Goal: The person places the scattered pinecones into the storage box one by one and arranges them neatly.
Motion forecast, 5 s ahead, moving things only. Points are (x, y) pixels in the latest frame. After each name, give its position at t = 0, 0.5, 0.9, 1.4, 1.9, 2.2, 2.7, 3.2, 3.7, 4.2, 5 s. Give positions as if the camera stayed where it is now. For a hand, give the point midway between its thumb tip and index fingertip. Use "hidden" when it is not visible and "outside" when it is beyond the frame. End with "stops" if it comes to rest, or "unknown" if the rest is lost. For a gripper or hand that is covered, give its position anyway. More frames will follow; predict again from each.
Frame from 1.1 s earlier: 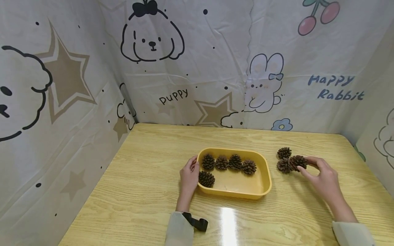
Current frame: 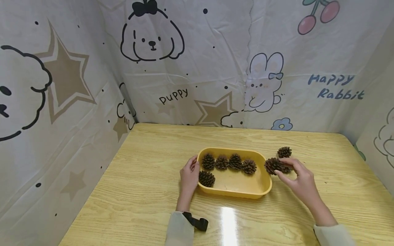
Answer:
brown pinecone: (273, 166) (258, 168) (247, 169) (238, 171) (229, 175) (225, 178) (222, 180) stops
right hand: (276, 166) (260, 167) (248, 168) (239, 169) (229, 172) (225, 175) (222, 177) (222, 177) (225, 172) (237, 166) (264, 161)

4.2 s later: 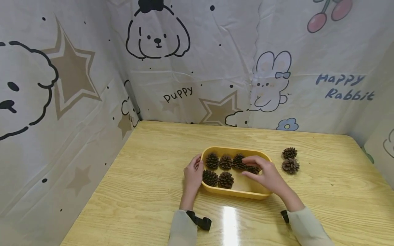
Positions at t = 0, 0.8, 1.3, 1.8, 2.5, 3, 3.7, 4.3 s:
right hand: (241, 166) (269, 162) (285, 161) (289, 161) (290, 162) (291, 163) stops

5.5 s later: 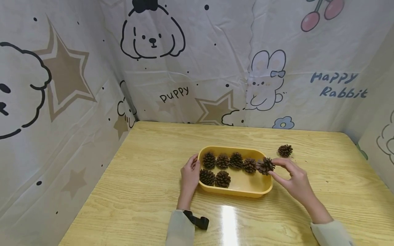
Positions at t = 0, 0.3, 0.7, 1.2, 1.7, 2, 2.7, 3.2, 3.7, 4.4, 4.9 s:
greyish-brown pinecone: (265, 166) (257, 167) (250, 169) (244, 171) (240, 175) (240, 178) (237, 180) stops
right hand: (269, 167) (260, 168) (253, 169) (247, 171) (243, 173) (241, 175) (236, 178) stops

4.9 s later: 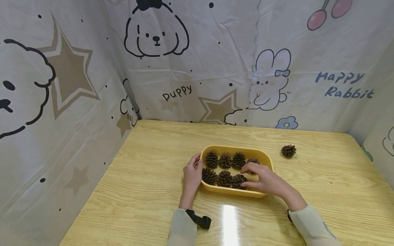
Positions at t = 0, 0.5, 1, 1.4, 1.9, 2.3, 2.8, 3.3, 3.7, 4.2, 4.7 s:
right hand: (240, 178) (248, 167) (259, 159) (271, 152) (281, 147) (287, 144) (288, 145) (286, 148) (287, 147) (285, 146) (282, 147)

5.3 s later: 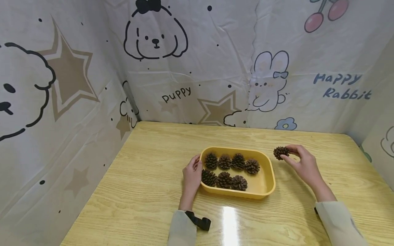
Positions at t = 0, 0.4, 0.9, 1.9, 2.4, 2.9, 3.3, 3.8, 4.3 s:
small dark brown pinecone: (281, 153) (278, 156) (272, 163) (261, 172) (258, 176) (256, 180) (254, 182) stops
right hand: (280, 151) (279, 155) (273, 162) (260, 170) (257, 175) (253, 178) (251, 181) stops

